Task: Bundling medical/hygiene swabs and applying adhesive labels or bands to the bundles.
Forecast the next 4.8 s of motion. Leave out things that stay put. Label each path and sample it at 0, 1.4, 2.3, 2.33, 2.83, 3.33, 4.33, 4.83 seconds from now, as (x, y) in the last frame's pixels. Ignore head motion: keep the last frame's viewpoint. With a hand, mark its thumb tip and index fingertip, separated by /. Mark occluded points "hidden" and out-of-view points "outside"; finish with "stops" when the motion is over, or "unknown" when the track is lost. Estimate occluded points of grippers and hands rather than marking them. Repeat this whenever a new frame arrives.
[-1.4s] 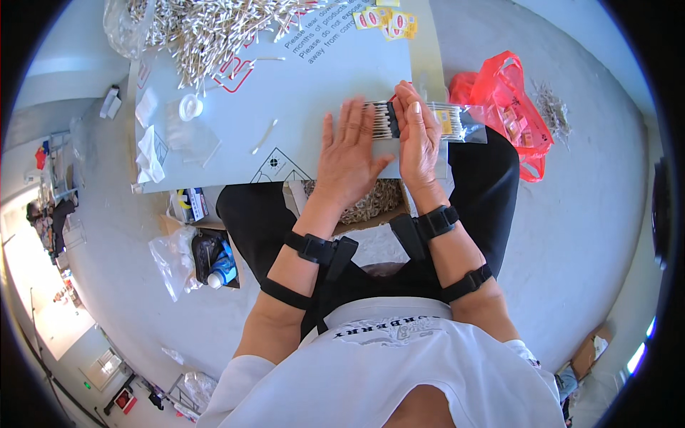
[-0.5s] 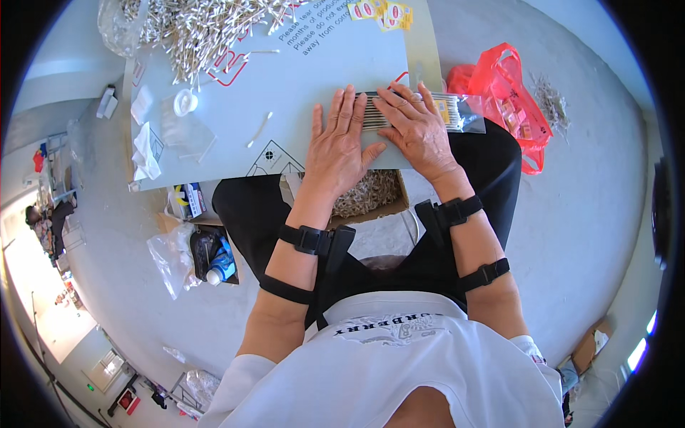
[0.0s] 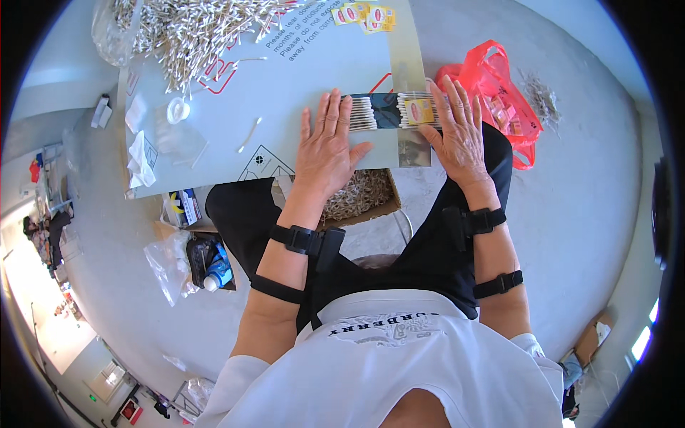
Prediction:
bunch of cotton swabs: (354, 112) (397, 111) hidden hidden hidden hidden hidden hidden
left hand: (367, 143)/(345, 97) (386, 95)/(370, 67) (264, 144)/(257, 142) (278, 147)/(274, 146) (264, 60)/(262, 50) (311, 142)/(305, 141) (257, 45)/(247, 33) (276, 65)/(272, 54)
right hand: (420, 123)/(435, 83) (439, 92)/(431, 99) (403, 104)/(407, 89) (387, 110)/(389, 97) (338, 120)/(341, 117) (345, 120)/(347, 117) stops

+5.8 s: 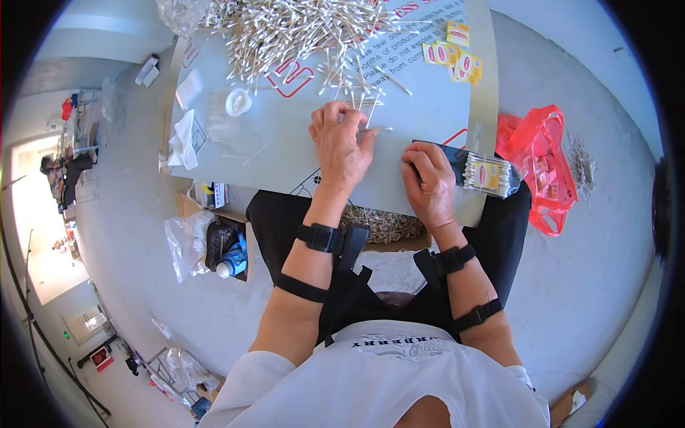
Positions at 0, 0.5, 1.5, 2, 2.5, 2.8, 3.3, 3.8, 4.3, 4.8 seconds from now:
bunch of cotton swabs: (366, 121) (377, 131) (380, 150) (386, 145) (382, 146) (388, 143) (382, 143) (385, 145) (387, 143) (378, 144)
left hand: (369, 135)/(362, 116) (379, 133)/(372, 125) (350, 111)/(348, 97) (373, 130)/(373, 124) (352, 133)/(348, 130) (377, 128)/(379, 125) (354, 84)/(360, 81) (370, 88)/(371, 83) (376, 125)/(374, 122) (335, 128)/(329, 128)
right hand: (408, 166)/(410, 159) (398, 159)/(402, 137) (391, 153)/(393, 139) (390, 154)/(394, 131) (389, 157)/(389, 136) (390, 157)/(394, 130) (389, 157)/(395, 129) (389, 157)/(395, 129) (384, 154)/(390, 119) (380, 156)/(386, 123)

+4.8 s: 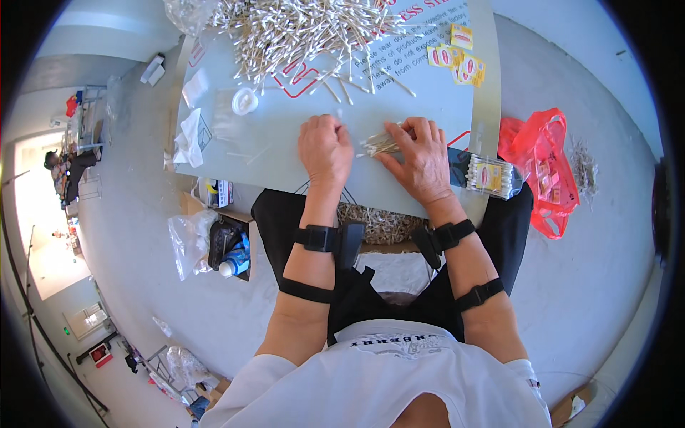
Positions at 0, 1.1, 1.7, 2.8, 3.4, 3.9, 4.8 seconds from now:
bunch of cotton swabs: (383, 143) (405, 155) (417, 147) (417, 154) (415, 154) (412, 153) (434, 158)
left hand: (341, 129)/(335, 128) (395, 151)/(396, 133) (429, 166)/(415, 119) (410, 163)/(414, 137) (404, 146)/(406, 146) (398, 129)/(396, 107) (434, 187)/(427, 136)
right hand: (384, 157)/(391, 124) (404, 166)/(412, 147) (458, 148)/(454, 128) (425, 175)/(434, 168) (428, 179)/(437, 169) (452, 155)/(452, 135) (440, 181)/(447, 145)

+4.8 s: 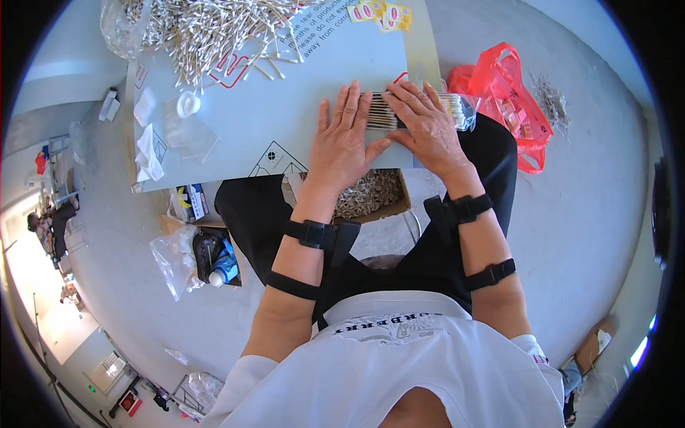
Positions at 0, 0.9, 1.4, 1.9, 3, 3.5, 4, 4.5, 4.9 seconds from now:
clear swab bag with yellow label: (456, 111) (456, 111) (456, 111) (456, 111) (434, 111) (436, 112) (438, 112) (441, 111) (447, 111)
bunch of cotton swabs: (378, 110) (366, 111) (371, 111) (381, 111) (404, 109) (412, 110) (425, 113) hidden hidden
bunch of cotton swabs: hidden hidden hidden hidden hidden hidden hidden (265, 65) (318, 84)
left hand: (386, 139)/(365, 90) (316, 92)/(301, 69) (331, 87)/(329, 64) (390, 141)/(376, 92) (413, 142)/(401, 93) (406, 95)/(386, 63) (411, 82)/(412, 64) (282, 63)/(254, 57) (322, 95)/(310, 81)
right hand: (391, 132)/(387, 93) (378, 113)/(384, 75) (394, 91)/(392, 69) (398, 126)/(392, 92) (420, 130)/(437, 89) (459, 88)/(442, 84) (461, 90)/(440, 90) (424, 102)/(430, 83) (348, 96)/(343, 67)

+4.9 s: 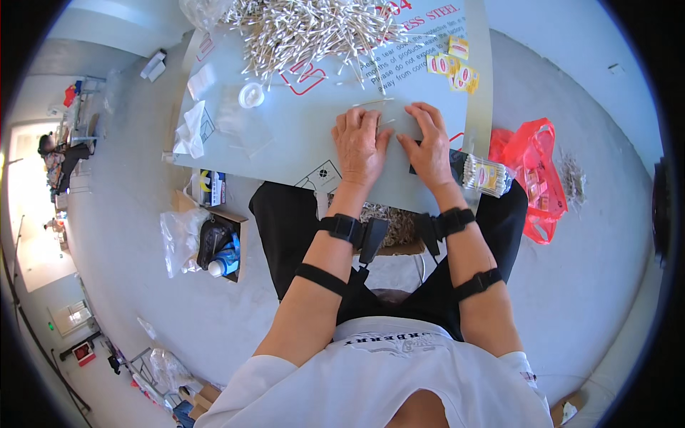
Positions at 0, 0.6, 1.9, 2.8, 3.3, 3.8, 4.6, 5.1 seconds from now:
bunch of cotton swabs: (380, 119) (388, 131) (393, 152) (387, 144) stops
left hand: (380, 129)/(374, 114) (379, 137)/(375, 112) (368, 130)/(365, 124) (353, 93)/(352, 87) (374, 97)/(374, 94) (310, 94)/(311, 88) (357, 95)/(360, 91) (348, 59)/(350, 57)
right hand: (403, 138)/(407, 111) (397, 138)/(403, 108) (394, 158)/(406, 136) (391, 153)/(404, 118) (390, 156)/(401, 125) stops

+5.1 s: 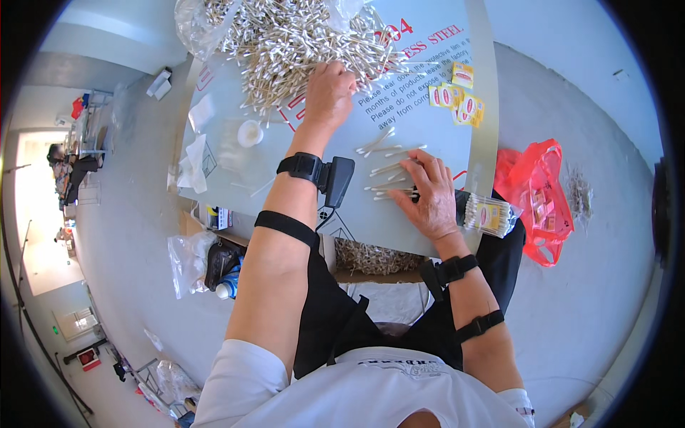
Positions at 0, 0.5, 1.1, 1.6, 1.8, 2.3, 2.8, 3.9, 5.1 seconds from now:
bunch of cotton swabs: (392, 179) (390, 178) (405, 170) (409, 180) (398, 173) (423, 194) (428, 195) (436, 198) (436, 196)
left hand: (350, 89)/(351, 87) (331, 90)/(329, 90) (390, 142)/(392, 139) (413, 193)/(407, 152) (405, 184)/(393, 145) (405, 174)/(401, 145) (437, 227)/(427, 175) (433, 220)/(429, 175) unknown
right hand: (394, 192)/(407, 163) (394, 191)/(407, 162) (413, 180)/(421, 155) (431, 161)/(425, 140) (442, 165)/(434, 142) (456, 176)/(444, 154) (469, 196)/(457, 171) (437, 216)/(444, 182) (442, 214)/(448, 186)

